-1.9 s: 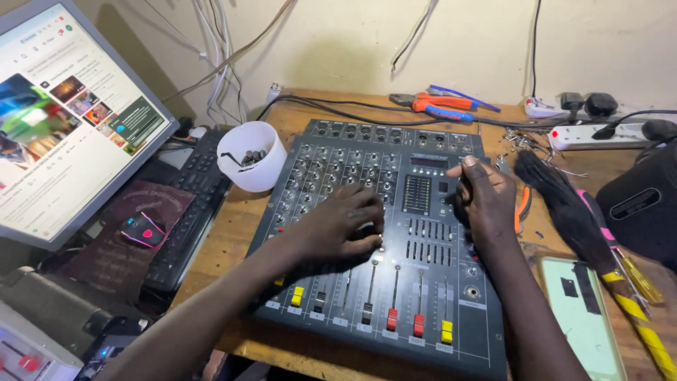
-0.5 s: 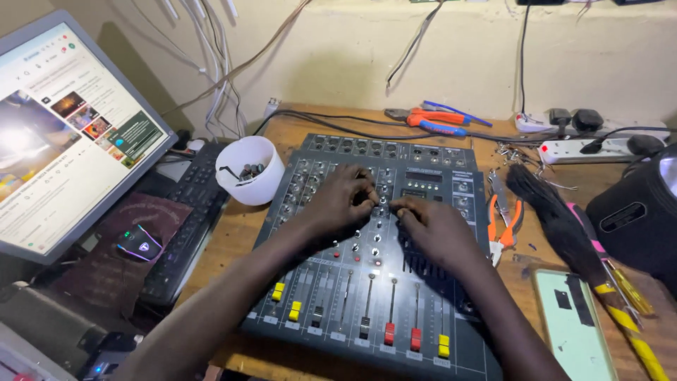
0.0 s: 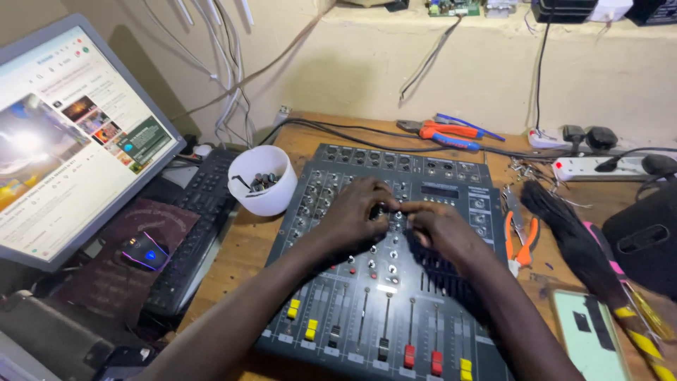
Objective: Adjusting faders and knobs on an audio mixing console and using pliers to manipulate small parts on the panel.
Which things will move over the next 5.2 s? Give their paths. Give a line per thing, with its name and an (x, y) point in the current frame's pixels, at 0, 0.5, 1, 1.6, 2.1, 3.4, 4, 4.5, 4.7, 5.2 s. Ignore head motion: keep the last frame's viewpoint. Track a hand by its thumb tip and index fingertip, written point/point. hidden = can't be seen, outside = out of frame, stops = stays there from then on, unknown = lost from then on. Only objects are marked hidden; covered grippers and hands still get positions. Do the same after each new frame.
small metal nut: (399, 214) (400, 215) (402, 215) hidden hidden (587, 352) stops
left hand: (387, 225)/(391, 215) (385, 227)/(389, 223) (389, 226)/(391, 225) (388, 227)/(398, 222) (388, 224)/(400, 214) (386, 226)/(392, 217) (385, 223)/(392, 218) (385, 224)/(393, 216) (385, 225)/(388, 220) (388, 228)/(383, 203)
right hand: (415, 222)/(396, 211) (419, 223)/(401, 215) (423, 222)/(402, 212) (614, 295)/(592, 276) (623, 299)/(589, 282) (415, 227)/(401, 222) (410, 229)/(397, 215) (419, 227)/(405, 212) (411, 232)/(400, 219) (398, 220)/(404, 215)

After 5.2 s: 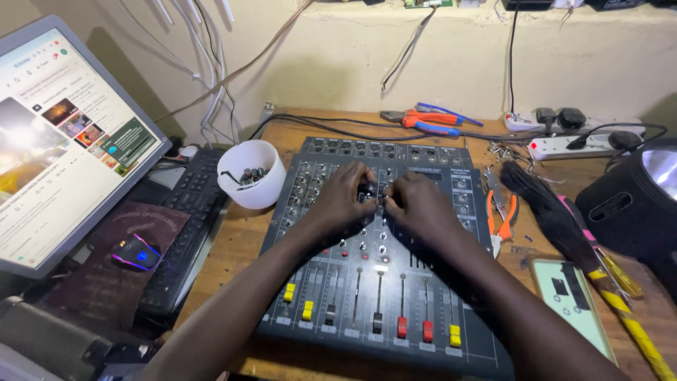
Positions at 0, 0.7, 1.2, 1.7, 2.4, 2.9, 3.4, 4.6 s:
small metal nut: (382, 198) (378, 200) (377, 197) (457, 189) (560, 290) hidden hidden hidden
left hand: (378, 210)/(372, 186) (376, 208)/(375, 182) (377, 209)/(376, 182) (379, 195)/(383, 179) (386, 192)/(393, 185) (377, 206)/(382, 187) (375, 204)/(378, 193) (374, 200)/(370, 180)
right hand: (387, 201)/(392, 197) (385, 204)/(391, 197) (387, 206)/(383, 193) (461, 203)/(457, 193) (574, 304)/(563, 291) (410, 194)/(404, 187) (394, 207)/(389, 190) (387, 189)/(395, 191)

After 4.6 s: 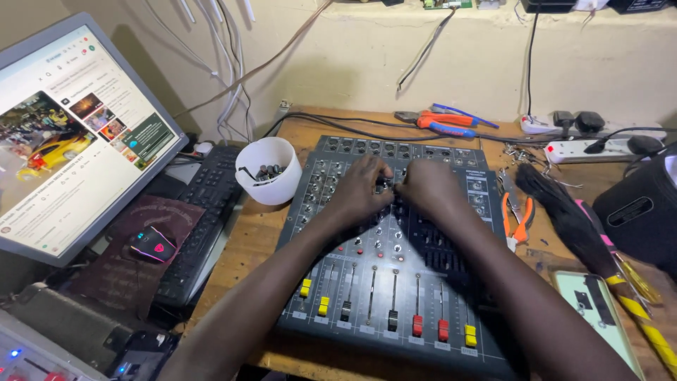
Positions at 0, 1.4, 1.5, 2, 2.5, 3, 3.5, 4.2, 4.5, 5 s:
small metal nut: (395, 183) (390, 180) (390, 181) (392, 178) (432, 169) (427, 177) (423, 179) (421, 181) hidden hidden
left hand: (389, 198)/(386, 178) (396, 199)/(389, 177) (397, 201)/(391, 178) (395, 198)/(391, 171) (387, 197)/(396, 186) (389, 201)/(392, 201) (389, 201)/(397, 192) (392, 199)/(403, 191) (390, 201)/(404, 187) (394, 201)/(397, 201)
right hand: (402, 187)/(410, 190) (396, 190)/(408, 191) (395, 188)/(405, 189) (394, 184)/(405, 182) (429, 173)/(431, 165) (432, 180)/(423, 170) (429, 182)/(419, 175) stops

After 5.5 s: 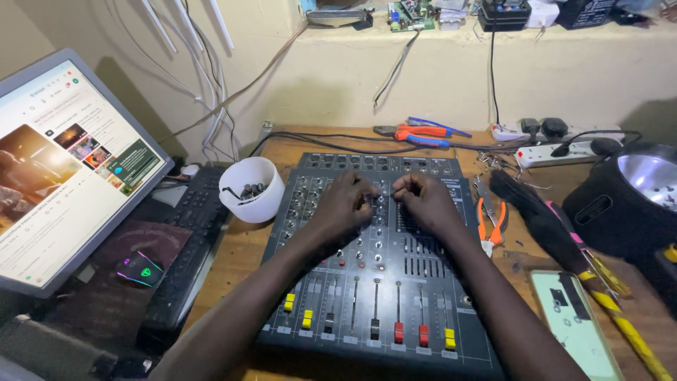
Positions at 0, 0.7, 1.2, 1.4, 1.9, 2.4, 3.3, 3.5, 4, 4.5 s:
left hand: (370, 214)/(375, 202) (369, 213)/(372, 204) (386, 202)/(379, 190) (389, 202)/(381, 183) (387, 201)/(381, 190) (386, 201)/(381, 196) (387, 204)/(376, 192) (388, 205)/(377, 193) (390, 206)/(373, 197) (393, 181)/(393, 175)

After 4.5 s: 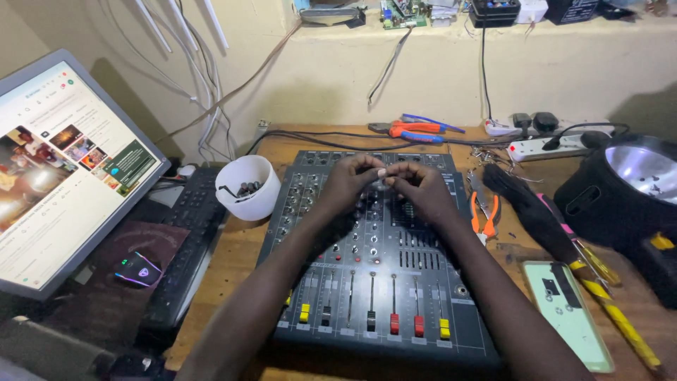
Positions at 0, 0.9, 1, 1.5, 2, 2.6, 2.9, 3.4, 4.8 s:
orange-handled pliers: (483, 221) (483, 221) (483, 221) (483, 221) (477, 215) (478, 219) (500, 197) (480, 221) (482, 221)
small metal nut: (383, 175) (549, 293) hidden hidden hidden hidden hidden hidden hidden
left hand: (386, 176)/(386, 169) (378, 182)/(372, 177) (381, 181)/(368, 179) (382, 178)/(374, 174) (376, 182)/(375, 178) (370, 183)/(372, 176) (372, 181)/(370, 181) (381, 184)/(374, 175) (378, 186)/(372, 181)
right hand: (388, 181)/(386, 174) (551, 296)/(555, 312) (553, 299)/(551, 314) (508, 221)/(517, 218) (457, 196)/(483, 203) (469, 201)/(477, 207) (494, 153)/(496, 173) (479, 185)/(476, 196) (449, 194)/(458, 196)

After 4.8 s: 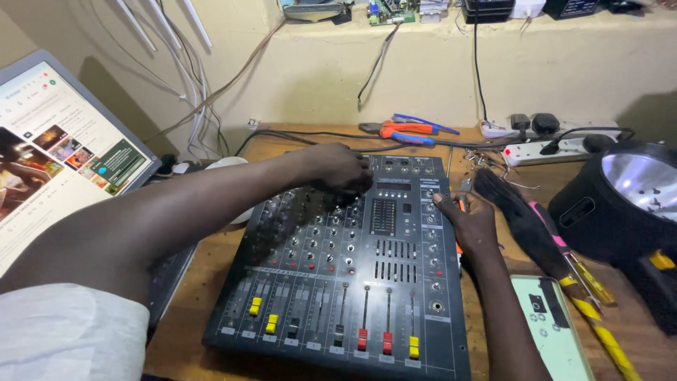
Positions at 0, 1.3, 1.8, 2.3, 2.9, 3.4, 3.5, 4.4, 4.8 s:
orange-handled pliers: (461, 228) (461, 228) (461, 228) (459, 227) (448, 209) (439, 194) stops
right hand: (428, 199)/(438, 200) (428, 198)/(437, 200) (428, 199)/(438, 201) (427, 198)/(437, 200) (404, 177)/(405, 167) (372, 181)/(378, 177) stops

